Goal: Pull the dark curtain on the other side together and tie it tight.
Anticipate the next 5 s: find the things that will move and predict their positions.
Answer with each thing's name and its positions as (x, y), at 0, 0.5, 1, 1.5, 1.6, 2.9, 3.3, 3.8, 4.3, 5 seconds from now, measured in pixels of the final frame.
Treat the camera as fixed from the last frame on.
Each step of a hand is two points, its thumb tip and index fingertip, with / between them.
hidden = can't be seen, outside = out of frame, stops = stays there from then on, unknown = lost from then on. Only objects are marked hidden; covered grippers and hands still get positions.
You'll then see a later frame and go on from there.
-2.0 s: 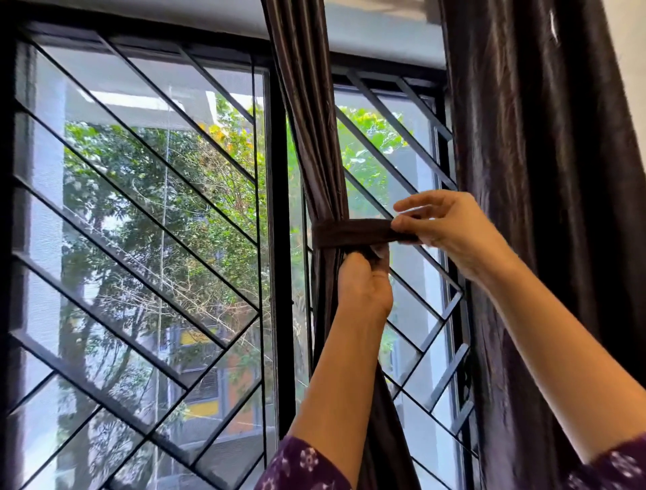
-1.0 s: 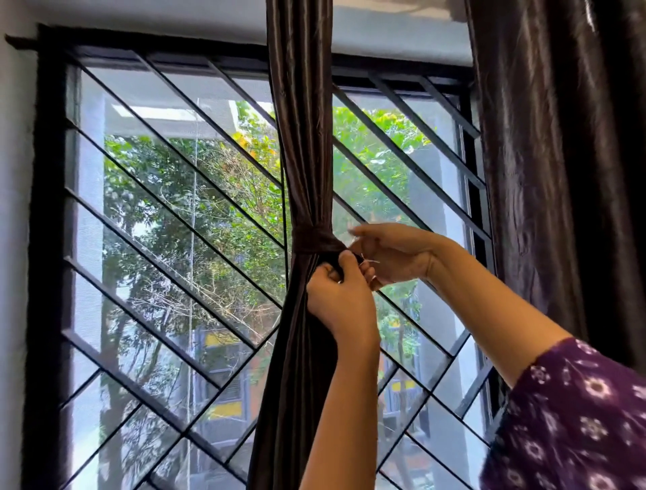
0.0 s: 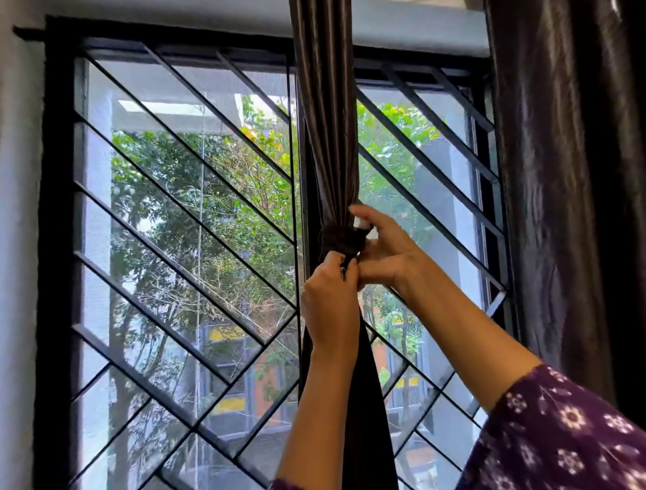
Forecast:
dark brown curtain: (337, 194) (342, 213) (342, 213) (342, 213) (342, 213) (342, 213) (334, 300) (330, 298) (329, 304) (340, 300)
dark brown fabric tieback: (341, 239) (346, 248) (351, 248) (352, 247) (351, 247) (335, 246) (338, 249) (336, 247) (333, 250) (338, 242)
left hand: (352, 256)/(345, 261) (364, 272)/(354, 268) (347, 265)/(378, 268) (371, 268)/(378, 268) (363, 264)/(374, 264) (308, 246)/(309, 261) (328, 228)/(343, 254) (323, 226)/(352, 258) (315, 234)/(351, 270) (322, 232)/(359, 253)
right hand: (342, 217)/(339, 233) (363, 242)/(364, 249) (369, 238)/(370, 244) (369, 240)/(371, 247) (368, 240)/(374, 243) (348, 272)/(353, 272) (346, 275)/(343, 278) (354, 268)/(347, 257) (356, 244)/(356, 246) (343, 186)/(353, 202)

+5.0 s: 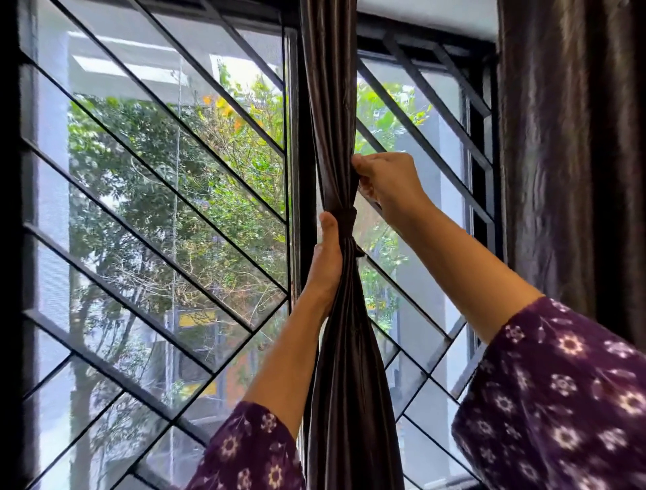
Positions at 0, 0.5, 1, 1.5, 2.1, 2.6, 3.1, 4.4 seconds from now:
dark brown curtain: (346, 283) (345, 279) (382, 384) stops
dark brown curtain: (577, 202) (577, 202) (577, 202) (641, 197) (592, 176) (559, 172) (590, 161) (599, 215)
left hand: (332, 208)/(362, 234) (321, 206)/(347, 225) (466, 164)/(442, 163) (594, 121)/(544, 107) (481, 123)/(479, 104) (512, 98)/(474, 122) (545, 109)/(520, 112) (516, 204)/(531, 202)
right hand: (350, 160)/(363, 176) (388, 192)/(389, 205) (506, 203)/(509, 206) (630, 137)/outside (525, 129)/(516, 120) (519, 110)/(532, 112) (580, 114)/(575, 108) (542, 216)/(538, 211)

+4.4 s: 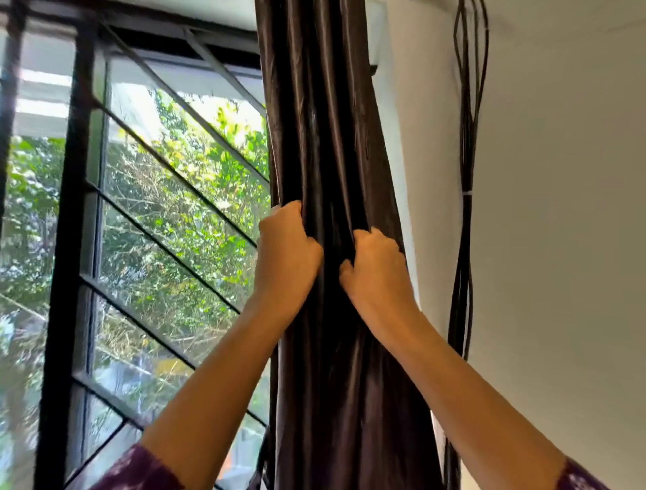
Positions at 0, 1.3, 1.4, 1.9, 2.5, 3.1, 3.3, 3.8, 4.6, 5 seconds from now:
dark brown curtain: (333, 253) (322, 342) (324, 363) (322, 406) (329, 408) (313, 416) (323, 390) (321, 400) (326, 411) (329, 404)
left hand: (300, 237)/(311, 233) (264, 460)/(275, 393) (276, 487)/(282, 414) outside/(280, 458) outside/(295, 479) outside/(263, 486) outside outside outside outside
right hand: (354, 254)/(350, 246) (327, 457)/(324, 403) outside/(301, 451) outside/(279, 487) outside outside outside/(310, 434) outside outside outside

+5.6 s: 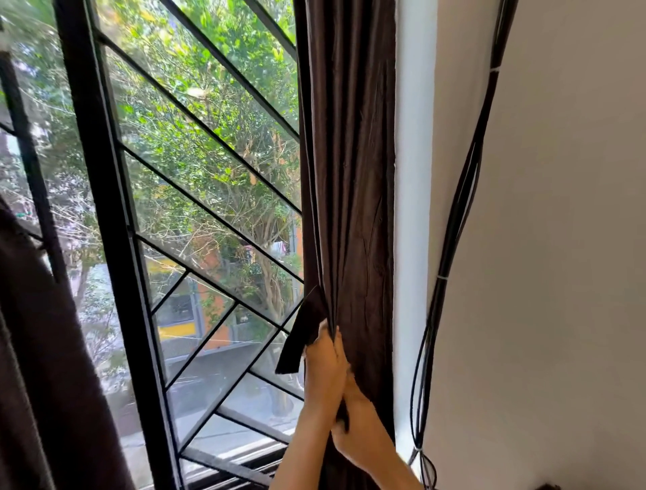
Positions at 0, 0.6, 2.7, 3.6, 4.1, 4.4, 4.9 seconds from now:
dark brown curtain: (348, 253) (339, 257) (334, 260) (332, 256) (335, 251) (332, 249) (329, 251)
dark brown fabric tieback: (301, 331) (301, 331) (301, 331) (301, 331) (331, 310) (325, 301) (341, 300)
left hand: (339, 323)/(334, 318) (336, 329)/(340, 313) (344, 351)/(334, 326) (357, 365)/(342, 337) (337, 318)/(352, 317) (317, 300)/(342, 306) (311, 291)/(325, 295)
right hand: (334, 411)/(333, 366) (357, 339)/(354, 315) (349, 302)/(370, 259) (326, 318)/(346, 278) (343, 302)/(343, 284) (347, 304)/(343, 289) (357, 292)/(348, 294)

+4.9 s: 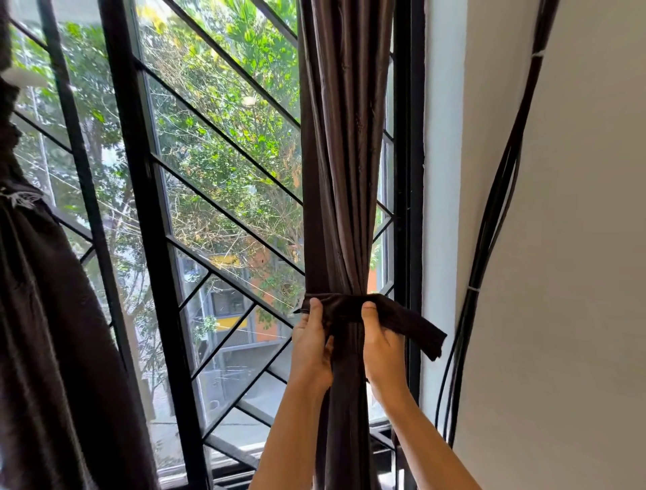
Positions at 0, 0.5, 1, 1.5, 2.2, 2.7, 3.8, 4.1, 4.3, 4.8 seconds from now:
dark brown curtain: (338, 258) (348, 253) (360, 250) (367, 254) (380, 263) (365, 259) (376, 256) (374, 256) stops
dark brown fabric tieback: (353, 308) (361, 303) (380, 303) (391, 308) (387, 317) (386, 309) (403, 309) (389, 319) (386, 319) (380, 319)
left hand: (321, 298)/(335, 302) (334, 280)/(353, 284) (355, 281)/(376, 287) (387, 291)/(395, 297) (351, 294)/(410, 318) (396, 334)/(384, 333) (405, 328)/(396, 329) (402, 335)/(403, 326) (398, 332)/(404, 325) (399, 336)/(398, 324)
right hand: (365, 302)/(354, 304) (369, 301)/(352, 302) (385, 300)/(386, 297) (394, 308)/(404, 286) (393, 299)/(384, 299) (421, 303)/(398, 301) (435, 289)/(427, 288) (400, 323)/(393, 325) (394, 322)/(398, 320) (375, 300)/(389, 318)

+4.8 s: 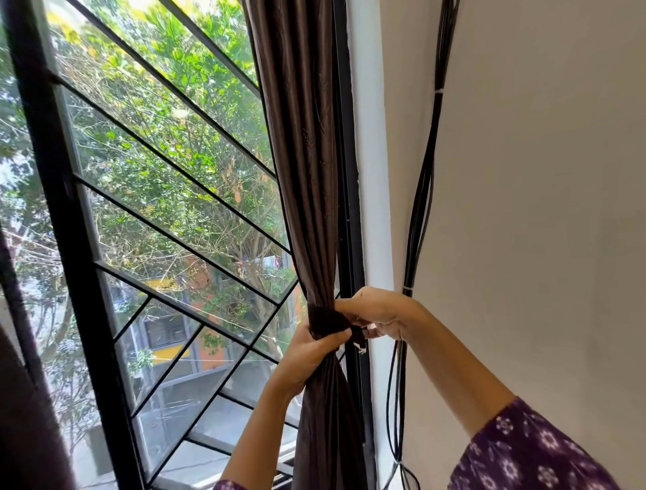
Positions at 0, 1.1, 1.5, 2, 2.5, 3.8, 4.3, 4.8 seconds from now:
dark brown curtain: (317, 269) (322, 263) (319, 263) (306, 232) (296, 227) (308, 223) (305, 217) (308, 257)
dark brown fabric tieback: (329, 322) (331, 315) (327, 313) (329, 319) (330, 302) (324, 301) (321, 296) (312, 298)
left hand: (347, 337)/(345, 327) (353, 331)/(333, 308) (341, 315)/(321, 309) (338, 269)/(340, 269) (325, 273)/(316, 264) (339, 252)/(343, 263) (322, 246)/(329, 252) (325, 299)/(300, 283)
right hand: (324, 306)/(337, 321) (333, 294)/(322, 315) (334, 299)/(320, 310) (322, 314)/(317, 311) (316, 319)/(316, 300) (322, 311)/(323, 307) (322, 317)/(324, 318) (319, 318)/(321, 320)

